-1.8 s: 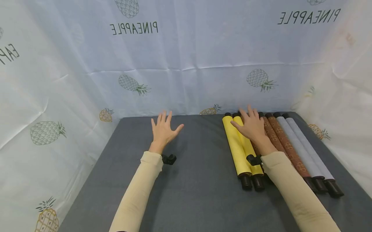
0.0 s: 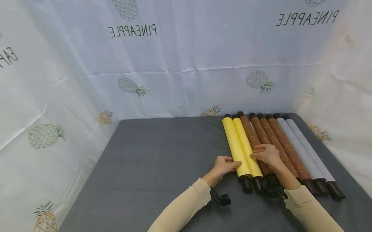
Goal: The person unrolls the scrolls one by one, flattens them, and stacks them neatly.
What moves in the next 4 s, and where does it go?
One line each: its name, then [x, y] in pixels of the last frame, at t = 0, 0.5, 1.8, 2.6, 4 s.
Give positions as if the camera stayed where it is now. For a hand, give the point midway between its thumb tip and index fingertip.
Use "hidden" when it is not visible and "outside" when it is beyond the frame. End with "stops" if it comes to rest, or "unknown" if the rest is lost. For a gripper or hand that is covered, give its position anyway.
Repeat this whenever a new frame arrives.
yellow scroll: [242, 148] [238, 148] [207, 148] stops
left hand: [240, 163] [236, 164] [201, 165] [201, 161] [199, 160]
right hand: [254, 153] [249, 155] [215, 156] [215, 158] [220, 157]

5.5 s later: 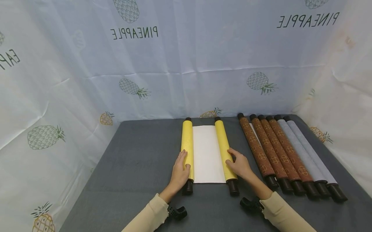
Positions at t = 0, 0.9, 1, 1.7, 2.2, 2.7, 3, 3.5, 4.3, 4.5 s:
left hand: [187, 159] [181, 162] [180, 161] [176, 160] [175, 161] [173, 162] [170, 161] stops
right hand: [229, 157] [232, 159] [233, 159] [237, 158] [237, 159] [239, 160] [240, 160] stops

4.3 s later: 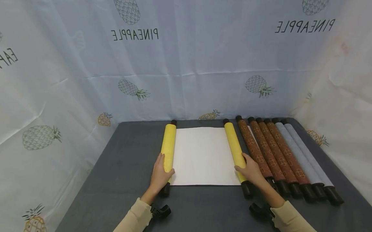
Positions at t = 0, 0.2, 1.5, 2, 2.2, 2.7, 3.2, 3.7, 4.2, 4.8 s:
yellow scroll: [203, 155] [203, 155] [199, 155] [198, 155] [197, 155] [194, 155] stops
left hand: [167, 164] [167, 165] [156, 164] [153, 164] [152, 164] [147, 163] [142, 163] [142, 163] [137, 163] [134, 162]

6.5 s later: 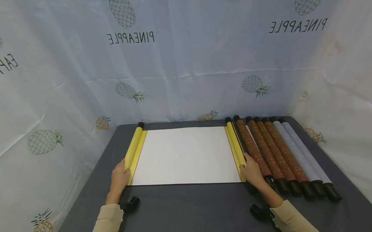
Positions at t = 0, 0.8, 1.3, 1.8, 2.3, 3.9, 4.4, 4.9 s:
left hand: [123, 165] [116, 164] [117, 165] [132, 161] [187, 163] [268, 179] unknown
right hand: [245, 161] [242, 163] [242, 163] [244, 164] [264, 156] [278, 157] [275, 160] [271, 165]

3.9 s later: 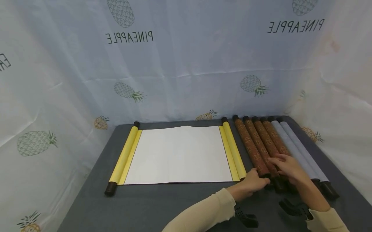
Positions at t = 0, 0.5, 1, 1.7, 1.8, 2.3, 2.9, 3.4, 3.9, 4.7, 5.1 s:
brown patterned scroll: [256, 147] [257, 146] [254, 144] [250, 144] [248, 143] [231, 137] [212, 134] [207, 131] [210, 129] [210, 131] [209, 132]
right hand: [276, 157] [274, 159] [269, 164] [260, 158] [259, 157] [241, 155] [215, 153] [212, 150] [217, 148] [213, 145] [214, 144]

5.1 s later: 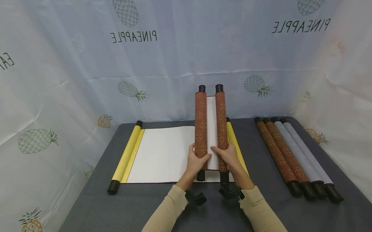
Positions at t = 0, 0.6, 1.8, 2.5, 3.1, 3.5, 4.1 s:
left hand: [206, 149] [203, 150] [197, 148] [195, 147] [191, 145] stops
right hand: [217, 144] [222, 143] [223, 144] [227, 141] [228, 142] [227, 143] [231, 143]

